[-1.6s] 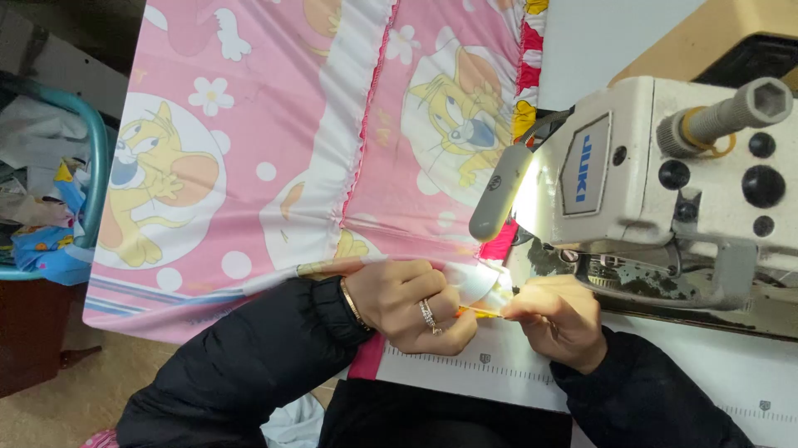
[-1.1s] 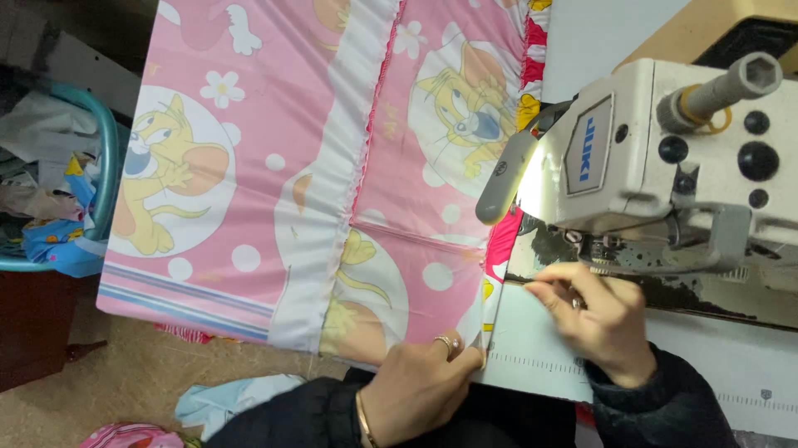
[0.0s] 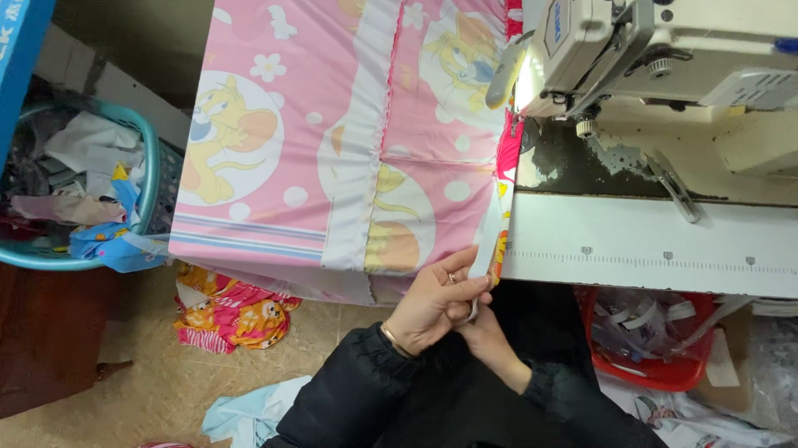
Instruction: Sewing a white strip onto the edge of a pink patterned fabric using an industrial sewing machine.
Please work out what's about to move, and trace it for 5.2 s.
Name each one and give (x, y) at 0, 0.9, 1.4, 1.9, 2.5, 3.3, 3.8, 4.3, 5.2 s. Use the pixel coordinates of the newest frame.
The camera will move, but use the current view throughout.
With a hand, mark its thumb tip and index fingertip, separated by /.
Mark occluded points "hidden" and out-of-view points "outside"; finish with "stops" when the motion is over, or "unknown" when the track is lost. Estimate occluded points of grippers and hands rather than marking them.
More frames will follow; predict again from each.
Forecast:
pink cartoon-print fabric: (349, 156) (358, 164) (358, 172) (352, 153) (351, 128) (352, 140) (359, 121) (365, 110) (356, 126)
white elastic strip: (484, 255) (514, 261) (498, 290) (509, 260) (492, 240) (504, 256) (501, 238) (505, 231) (516, 228)
left hand: (484, 283)/(480, 249) (514, 274)/(516, 264) (497, 329)/(509, 331) (504, 293)/(503, 282) (506, 217)/(508, 228) (507, 251)/(510, 241) (515, 182)/(508, 187) (492, 167)/(500, 174) (500, 155)/(501, 155)
right hand: (442, 311)/(445, 282) (565, 309)/(560, 303) (510, 337)/(502, 316) (518, 220)/(530, 194) (501, 236)/(498, 214) (533, 221)/(501, 213) (519, 207)/(505, 204) (515, 210)/(506, 208) (537, 186)/(519, 180)

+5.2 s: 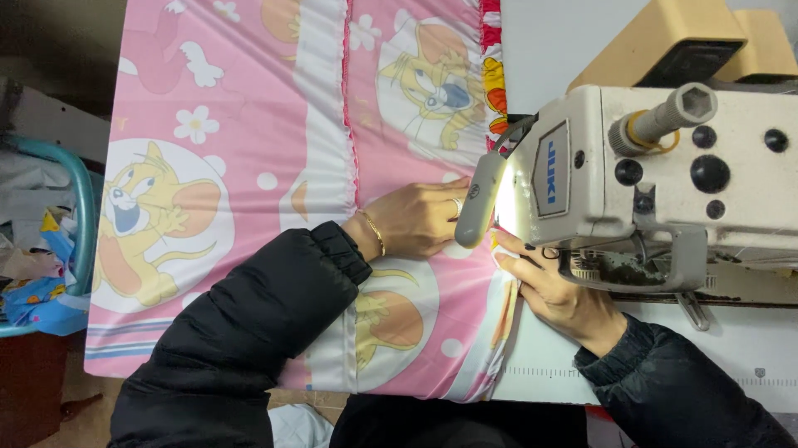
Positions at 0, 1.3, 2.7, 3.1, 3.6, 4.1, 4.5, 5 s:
pink cartoon-print fabric: (305, 193) (301, 202) (315, 270) (315, 267) (313, 278) (312, 301) (296, 249) (292, 191)
white elastic strip: (493, 324) (483, 307) (489, 368) (503, 365) (494, 409) outside outside (495, 392)
left hand: (477, 236)/(479, 227) (236, 220)/(168, 175) (488, 402)/(482, 383) (499, 395)/(500, 375) (503, 419)/(512, 409) outside (469, 172)/(455, 153) (481, 85)/(489, 73)
right hand: (517, 269)/(498, 263) (439, 398)/(438, 394) (518, 398)/(519, 375) (527, 414)/(532, 406) (518, 433)/(510, 430) (516, 441)/(500, 411) (519, 438)/(502, 422) (508, 411)/(491, 395)

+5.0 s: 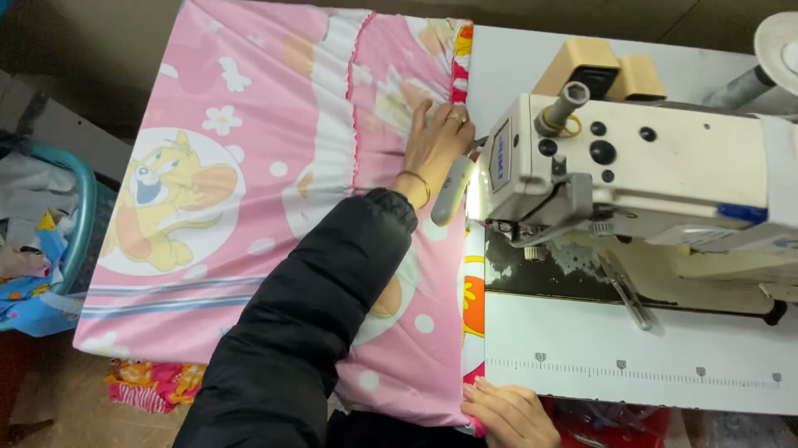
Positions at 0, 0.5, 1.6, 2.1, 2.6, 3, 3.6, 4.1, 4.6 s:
pink cartoon-print fabric: (293, 212) (293, 199) (271, 247) (282, 255) (272, 268) (272, 318) (284, 347) (293, 336) (286, 340)
white elastic strip: (464, 398) (458, 371) (432, 376) (466, 411) (417, 355) (431, 355) (463, 402) outside outside
left hand: (457, 144)/(462, 134) (493, 98)/(473, 81) (438, 331)/(441, 279) (451, 420)/(445, 425) (412, 380)/(411, 382) (423, 392)/(413, 397) outside outside/(493, 436) outside
right hand: (475, 415)/(461, 404) (477, 344)/(460, 336) outside outside (387, 393)/(394, 387) (461, 447)/(471, 416) outside/(487, 439) (491, 447)/(496, 433) outside/(462, 440)

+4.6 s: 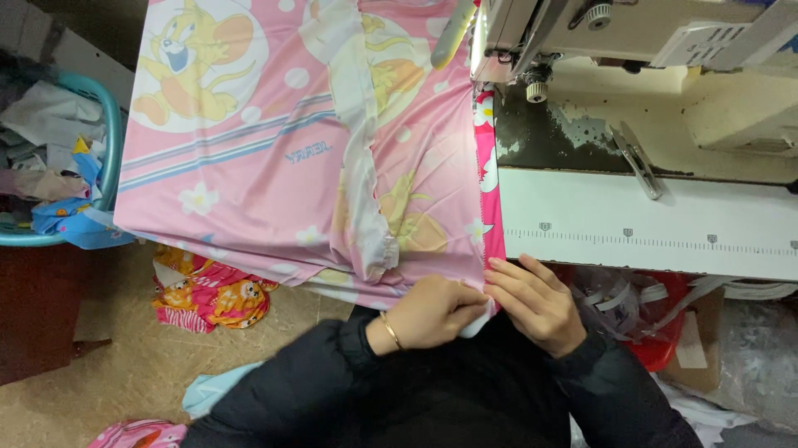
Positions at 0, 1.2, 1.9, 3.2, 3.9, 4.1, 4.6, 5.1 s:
pink cartoon-print fabric: (312, 156) (303, 54) (281, 50) (284, 101) (289, 104) (296, 94) (280, 89) (286, 98)
white elastic strip: (476, 324) (466, 230) (435, 208) (461, 206) (488, 218) (502, 239) (450, 218) (443, 197)
left hand: (482, 309)/(490, 309) outside outside (432, 193)/(433, 195) (492, 42)/(481, 40) outside/(452, 7) (455, 174)/(444, 201) (453, 149)/(458, 145)
right hand: (500, 295)/(483, 288) (488, 214)/(461, 213) (458, 182)/(439, 176) (472, 235)/(461, 217) (509, 278)/(496, 264) (537, 308)/(522, 287) (433, 312)/(436, 287) (436, 177)/(429, 164)

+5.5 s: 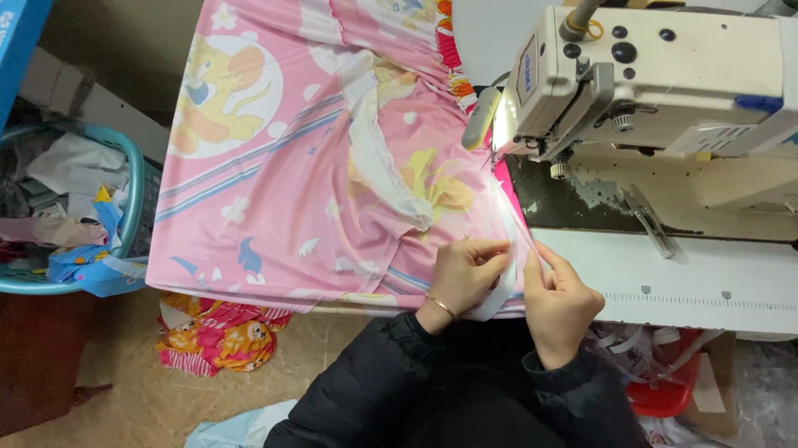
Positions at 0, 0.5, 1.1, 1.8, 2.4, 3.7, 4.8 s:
pink cartoon-print fabric: (330, 168) (336, 165) (328, 170) (328, 142) (331, 141) (351, 215) (338, 216)
white elastic strip: (509, 261) (499, 296) (478, 293) (468, 275) (467, 271) (525, 309) (497, 298)
left hand: (506, 260)/(512, 244) (507, 272)/(517, 257) (473, 157)/(467, 139) (488, 104)/(486, 100) (512, 82)/(490, 67) (420, 211)/(414, 181) (498, 325)/(493, 325)
right hand: (534, 257)/(538, 246) (514, 271)/(519, 254) (504, 245)/(495, 240) (503, 237)/(488, 229) (516, 207)/(494, 198) outside/(506, 407) (512, 355)/(521, 342)

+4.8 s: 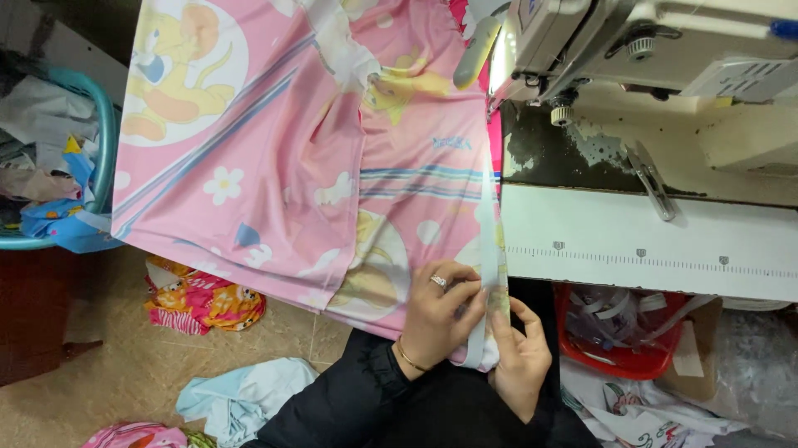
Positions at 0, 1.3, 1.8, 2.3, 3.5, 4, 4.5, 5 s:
pink cartoon-print fabric: (318, 168) (311, 144) (311, 105) (315, 86) (304, 92) (295, 108) (319, 170) (309, 126)
white elastic strip: (486, 261) (460, 299) (472, 297) (483, 262) (500, 220) (460, 196) (507, 232) (475, 253)
left hand: (486, 289)/(481, 288) (492, 84)/(483, 17) (490, 20)/(491, 13) outside outside (422, 68)/(449, 50) (382, 169)/(372, 121) (475, 283)/(479, 293)
right hand: (499, 319)/(509, 307) (504, 305)/(486, 294) (483, 283)/(476, 280) (506, 250)/(482, 245) (526, 180)/(497, 164) (406, 280)/(401, 286) (509, 380)/(493, 368) (487, 333)/(509, 304)

